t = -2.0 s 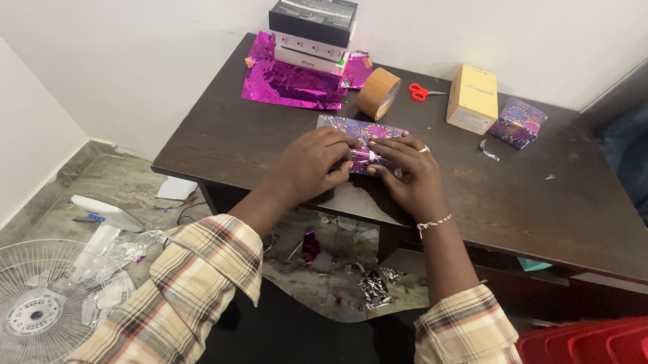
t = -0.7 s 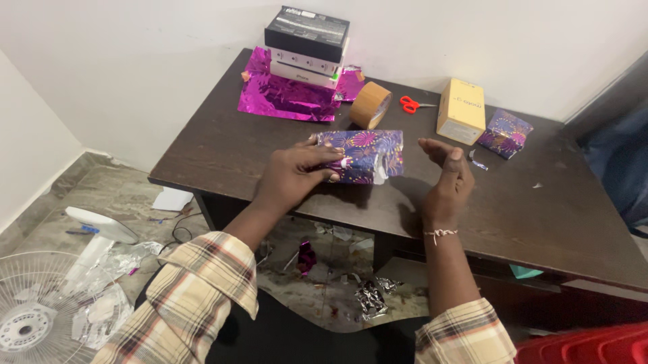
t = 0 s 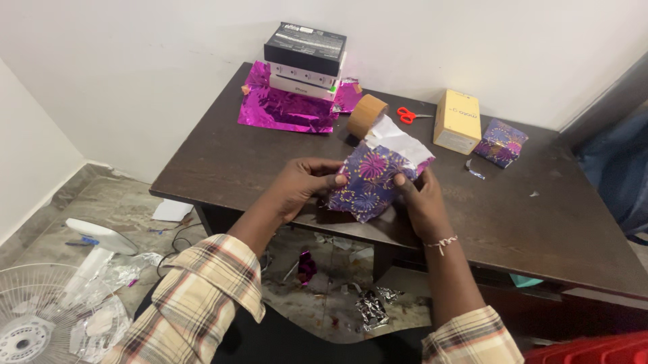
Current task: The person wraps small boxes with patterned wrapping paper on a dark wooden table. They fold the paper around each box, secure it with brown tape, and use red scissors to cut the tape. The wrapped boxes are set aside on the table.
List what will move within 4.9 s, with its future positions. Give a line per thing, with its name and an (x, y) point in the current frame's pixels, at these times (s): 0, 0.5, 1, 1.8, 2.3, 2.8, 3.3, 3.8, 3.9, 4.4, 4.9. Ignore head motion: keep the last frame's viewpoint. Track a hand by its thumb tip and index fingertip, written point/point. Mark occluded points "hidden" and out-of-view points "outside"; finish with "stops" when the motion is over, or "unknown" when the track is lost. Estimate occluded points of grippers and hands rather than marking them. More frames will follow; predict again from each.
box partly wrapped in purple firework paper: (377, 177) (379, 175) (374, 172) (372, 170) (368, 163) (373, 162) (371, 164) (367, 168) stops
left hand: (342, 180)/(348, 167) (343, 180)/(350, 167) (342, 164)/(347, 164) (326, 146)/(343, 157) (360, 161)/(358, 145) (365, 169)/(361, 130) (361, 161)/(362, 149) (362, 157)/(361, 147) (363, 154)/(361, 144) (362, 147)/(359, 117) (333, 139)/(327, 124)
right hand: (395, 174)/(399, 155) (424, 168)/(410, 154) (410, 164)/(401, 157) (405, 159)/(399, 155) (390, 180)/(400, 153) (392, 179)/(411, 148) (383, 178)/(403, 155) (393, 160)/(407, 165) (393, 159)/(408, 159) (385, 149)/(381, 144) (386, 150)/(386, 146)

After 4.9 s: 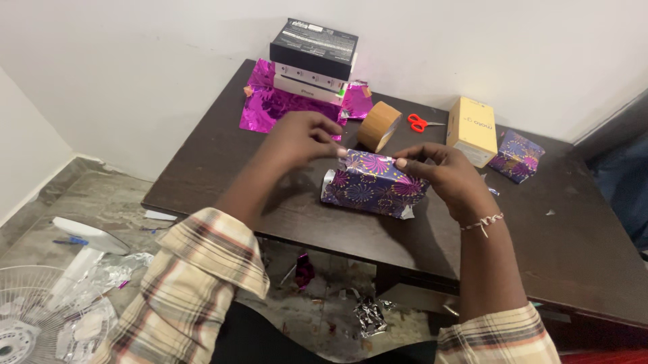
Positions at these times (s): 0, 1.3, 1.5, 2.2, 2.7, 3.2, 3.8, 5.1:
box partly wrapped in purple firework paper: (375, 185) (377, 188) (381, 185) (372, 168) (369, 170) (373, 167) (364, 170) (367, 167)
brown tape roll: (379, 126) (379, 126) (379, 126) (379, 126) (379, 126) (379, 126) (381, 123) (411, 176)
left hand: (342, 152)/(335, 135) (390, 173)/(383, 155) (379, 184)/(376, 166) (370, 196)/(369, 183) (391, 198)/(373, 178) (374, 177)/(363, 146) (372, 172)/(362, 145) (396, 204)/(391, 184)
right hand: (399, 166)/(398, 161) (401, 165)/(398, 159) (400, 177)/(399, 160) (379, 200)/(377, 188) (380, 201)/(377, 188) (383, 200)/(379, 186) (371, 138)/(389, 140) (409, 212)/(407, 196)

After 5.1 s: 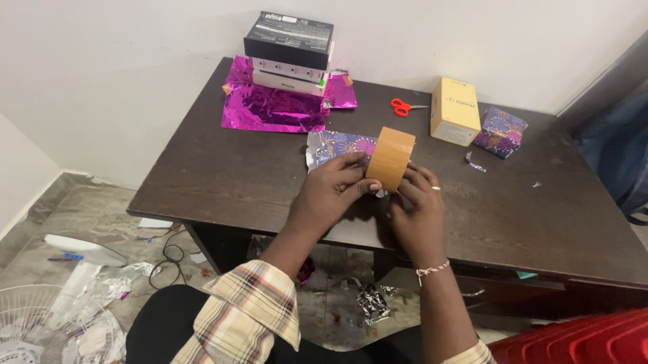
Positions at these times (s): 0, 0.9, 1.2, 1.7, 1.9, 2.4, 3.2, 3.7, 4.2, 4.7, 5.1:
left hand: (378, 188)/(372, 168) (372, 188)/(375, 174) (371, 188)/(375, 173) (374, 188)/(377, 175) stops
right hand: (393, 195)/(390, 179) (405, 170)/(406, 162) (410, 178)/(409, 168) (407, 175)/(410, 174) (408, 170)/(409, 176) (414, 172)/(413, 173) (414, 172)/(417, 168) (410, 173)/(414, 175) (408, 184)/(415, 188) (438, 168)/(427, 174) (424, 171)/(409, 169)

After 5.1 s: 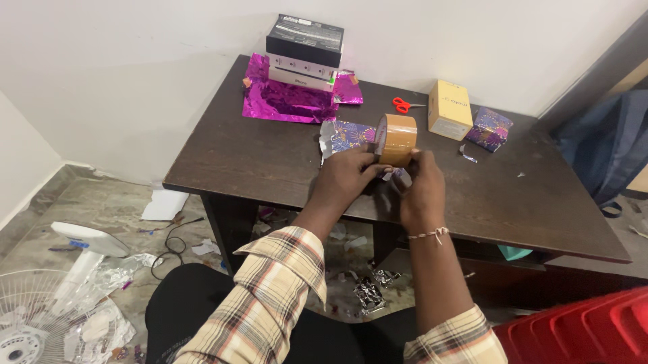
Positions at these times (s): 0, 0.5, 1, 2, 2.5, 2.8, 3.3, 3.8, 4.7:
right hand: (422, 152)/(409, 152) (419, 146)/(407, 154) (411, 151)/(399, 142) (413, 158)/(403, 146) (413, 151)/(402, 145) (409, 154)/(403, 149) (412, 150)/(404, 149) (414, 154)/(403, 147) (404, 157)/(403, 143)

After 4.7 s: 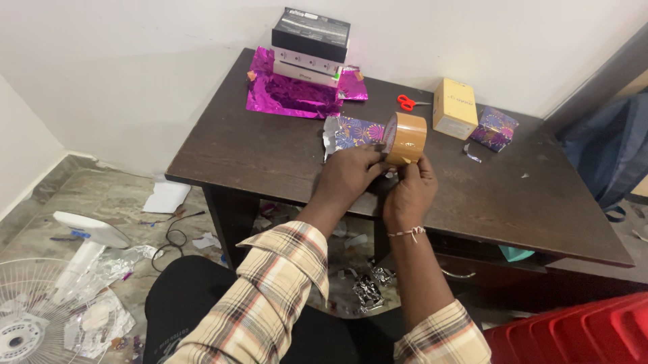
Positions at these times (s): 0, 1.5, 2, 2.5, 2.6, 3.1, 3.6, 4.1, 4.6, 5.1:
box partly wrapped in purple firework paper: (355, 134) (357, 134) (357, 133) (355, 133) (356, 133) (356, 132) (354, 132) (355, 132) (375, 139) (372, 129)
brown tape roll: (405, 139) (405, 133) (403, 129) (401, 129) (401, 128) (397, 125) (393, 126) (400, 128) (435, 123) (453, 127)
small strip of brown tape: hidden hidden hidden hidden hidden hidden (418, 166) (402, 174) (438, 120) (446, 130)
left hand: (389, 163)/(389, 153) (390, 161)/(380, 162) (389, 156)/(379, 160) (391, 153)/(378, 159) (392, 151)/(381, 157) (391, 147)/(379, 156) (391, 146)/(375, 156) (392, 150)/(378, 154) (367, 150)/(388, 139) (379, 157)/(382, 148)
right hand: (409, 155)/(408, 141) (413, 150)/(412, 153) (410, 158)/(408, 162) (406, 163)/(405, 166) (406, 164)/(403, 167) (405, 172)/(406, 180) (432, 171)/(434, 172) (409, 183)/(416, 182) (443, 126)/(447, 126) (449, 133)/(456, 133)

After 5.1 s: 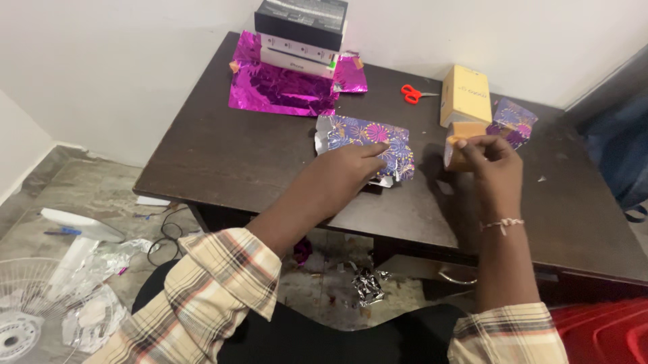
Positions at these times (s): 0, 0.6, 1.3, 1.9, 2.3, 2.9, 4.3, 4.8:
brown tape roll: (465, 146) (451, 161) (452, 152) (456, 144) stops
small strip of brown tape: (456, 141) (474, 157) (477, 154) (454, 157) (404, 162) (402, 170) (387, 189) (385, 195)
left hand: (377, 178)/(381, 166) (358, 186)/(360, 177) (354, 181)/(354, 178) (356, 177)/(362, 168) (359, 190)/(366, 169) (360, 175)/(364, 163) (380, 196)/(379, 180) (374, 205)/(364, 196)
right hand: (460, 144)/(467, 144) (482, 153)/(479, 156) (499, 145)/(488, 149) (456, 158)/(462, 161) (404, 171)/(413, 171) (407, 175)/(420, 170) (395, 186)/(408, 169) (400, 190)/(410, 172)

